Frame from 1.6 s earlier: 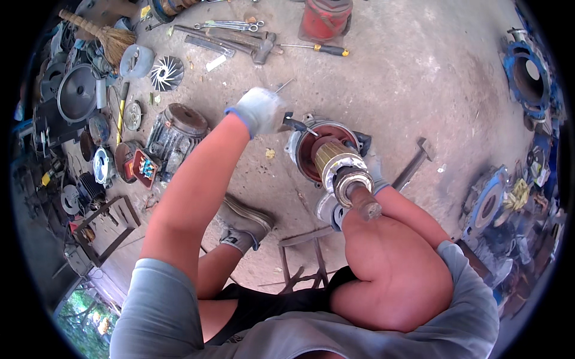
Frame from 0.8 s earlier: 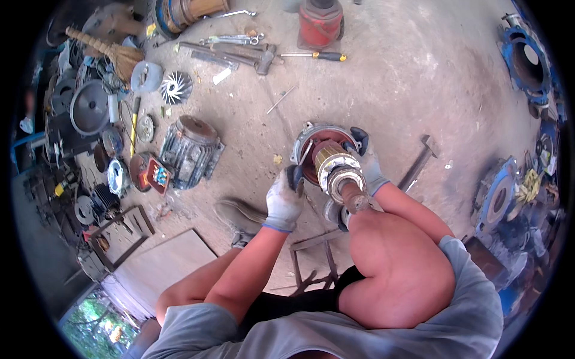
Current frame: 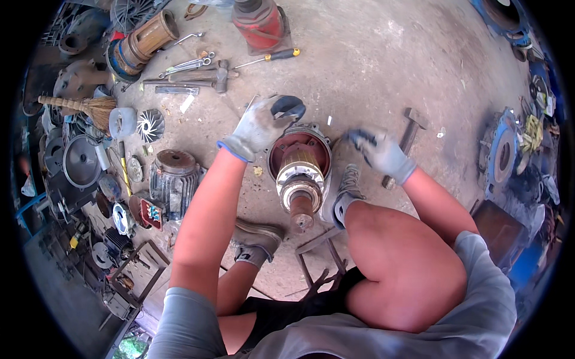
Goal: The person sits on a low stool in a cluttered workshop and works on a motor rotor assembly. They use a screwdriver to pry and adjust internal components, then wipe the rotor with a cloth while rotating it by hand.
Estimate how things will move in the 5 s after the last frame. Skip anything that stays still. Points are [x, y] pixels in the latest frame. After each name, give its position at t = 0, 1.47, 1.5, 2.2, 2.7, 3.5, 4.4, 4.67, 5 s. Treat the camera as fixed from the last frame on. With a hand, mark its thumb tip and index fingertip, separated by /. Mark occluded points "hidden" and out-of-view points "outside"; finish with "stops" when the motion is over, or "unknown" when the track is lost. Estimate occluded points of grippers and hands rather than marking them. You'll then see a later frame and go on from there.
long silver hex key: [338, 142] [330, 139] [330, 138] [299, 118] [295, 114] [295, 101] [315, 122] [322, 129] [330, 138]
left hand: [294, 119]/[298, 105] [317, 146]/[319, 140] [317, 146]/[320, 140] [317, 150]/[318, 139] [302, 124]/[287, 103] [269, 130]/[272, 127] [311, 141]/[318, 131] [309, 148]/[314, 131] [310, 143]/[318, 133]
right hand: [356, 135]/[348, 132] [344, 134]/[343, 125] [345, 134]/[343, 124] [315, 63]/[321, 50] [361, 110]/[356, 107] [325, 100]/[309, 92] [333, 120]/[316, 115] [337, 124]/[322, 116] [335, 149]/[320, 140]

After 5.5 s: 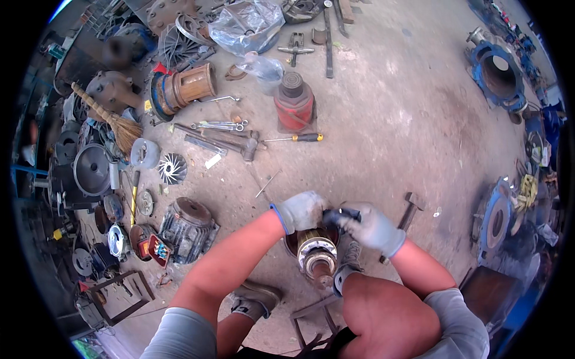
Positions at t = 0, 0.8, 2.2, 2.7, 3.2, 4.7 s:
long silver hex key: [338, 214] [338, 232] [344, 220] [347, 234] [345, 231] [328, 227]
left hand: [323, 221]/[327, 216] [328, 229]/[336, 219] [334, 224]/[345, 214] [325, 220]/[332, 216] [328, 226]/[336, 220] [324, 224]/[328, 218]
right hand: [338, 224]/[336, 216] [349, 249]/[339, 238] [346, 234]/[342, 207] [340, 236]/[342, 226] [352, 232]/[342, 224] [337, 235]/[330, 219]

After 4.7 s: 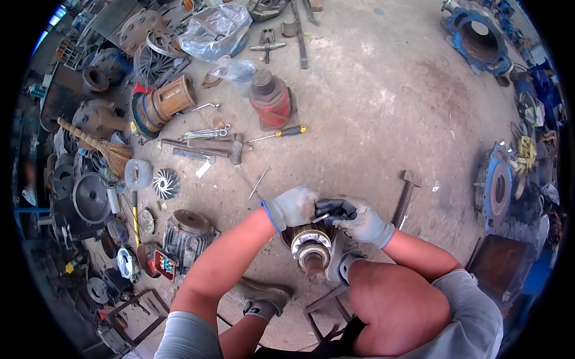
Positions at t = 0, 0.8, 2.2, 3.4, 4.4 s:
long silver hex key: [321, 218] [351, 209] [376, 194] [338, 201] [326, 195]
motor rotor with end cover: [310, 241] [310, 241] [310, 241] [306, 219] [304, 215]
left hand: [318, 215]/[321, 209] [313, 211]/[325, 198] [278, 182]/[274, 164] [274, 204]/[280, 199] [283, 201]/[279, 195]
right hand: [331, 225]/[321, 210] [339, 218]/[327, 204] [386, 176]/[382, 163] [350, 209]/[347, 199] [339, 194]/[336, 188]

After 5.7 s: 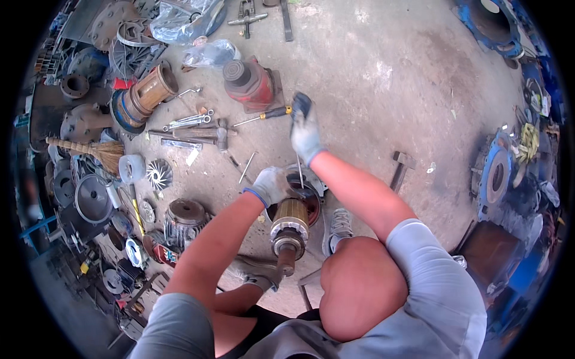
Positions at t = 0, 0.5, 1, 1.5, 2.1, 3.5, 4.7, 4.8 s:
long silver hex key: [299, 167] [287, 179] [287, 162] [320, 165] [324, 176] [319, 199] [315, 195] [325, 198]
left hand: [290, 190]/[294, 177] [274, 162]/[257, 140] [267, 177]/[262, 168] [261, 196]/[263, 176] [272, 341]/[271, 328] [293, 196]/[305, 180] [302, 189]/[307, 182] [300, 191]/[304, 184]
right hand: [298, 112]/[300, 101] [294, 171]/[288, 161] [304, 172]/[297, 165] [306, 186]/[304, 176] [308, 193]/[304, 184] [314, 197]/[312, 192] [319, 199]/[313, 189] [318, 201]/[312, 190]

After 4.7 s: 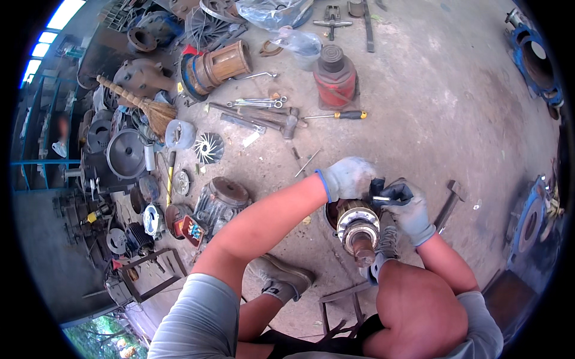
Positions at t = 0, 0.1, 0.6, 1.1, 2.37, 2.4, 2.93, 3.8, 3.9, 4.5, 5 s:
long silver hex key: [382, 198] [391, 203] [383, 197] [393, 189] [379, 211] [381, 212] [415, 202] [418, 182] [412, 189] [397, 197] [377, 208]
left hand: [366, 193]/[372, 187] [363, 194]/[369, 189] [366, 193]/[369, 189] [363, 193]/[369, 188] [357, 191]/[370, 192] [359, 191]/[370, 192] [358, 178]/[369, 171] [355, 187]/[364, 174] [357, 190]/[365, 179] [325, 202]/[321, 189] [267, 168]/[310, 157]
right hand: [384, 204]/[382, 191] [383, 206]/[381, 192] [377, 208]/[385, 183] [376, 207]/[376, 194] [382, 209]/[374, 195] [383, 209]/[375, 195] [404, 203]/[399, 187] [415, 194]/[410, 180] [411, 201]/[404, 187] [402, 208]/[402, 203] [388, 217]/[388, 204]

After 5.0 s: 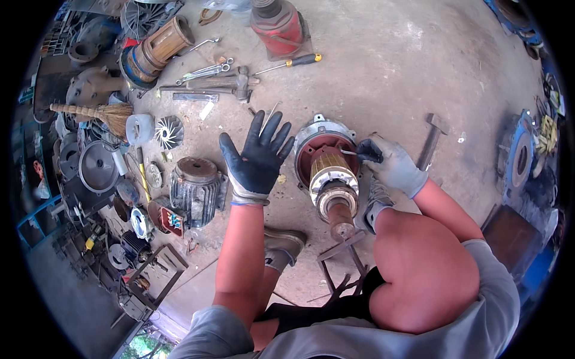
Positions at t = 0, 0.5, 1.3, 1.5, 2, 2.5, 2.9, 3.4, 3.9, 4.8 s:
long silver hex key: [351, 153] [352, 154] [352, 152] [350, 151] [361, 146] [326, 134] [310, 140] [336, 113] [360, 144] hidden
left hand: [220, 135]/[265, 112] [263, 120]/[292, 107] [216, 118]/[292, 92] [315, 129]/[316, 111] [337, 151]/[335, 129] [317, 129]/[300, 107] [278, 128]/[278, 120] [286, 116]/[295, 121] [260, 130]/[262, 116] [356, 148]/[362, 136]
right hand: [366, 161]/[363, 147] [365, 162]/[363, 149] [367, 152]/[363, 141] [366, 155]/[363, 143] [373, 151]/[374, 134] [316, 112]/[322, 100] [334, 103]/[336, 102] [389, 89]/[351, 92] [405, 124]/[387, 135] [354, 120]/[349, 118]

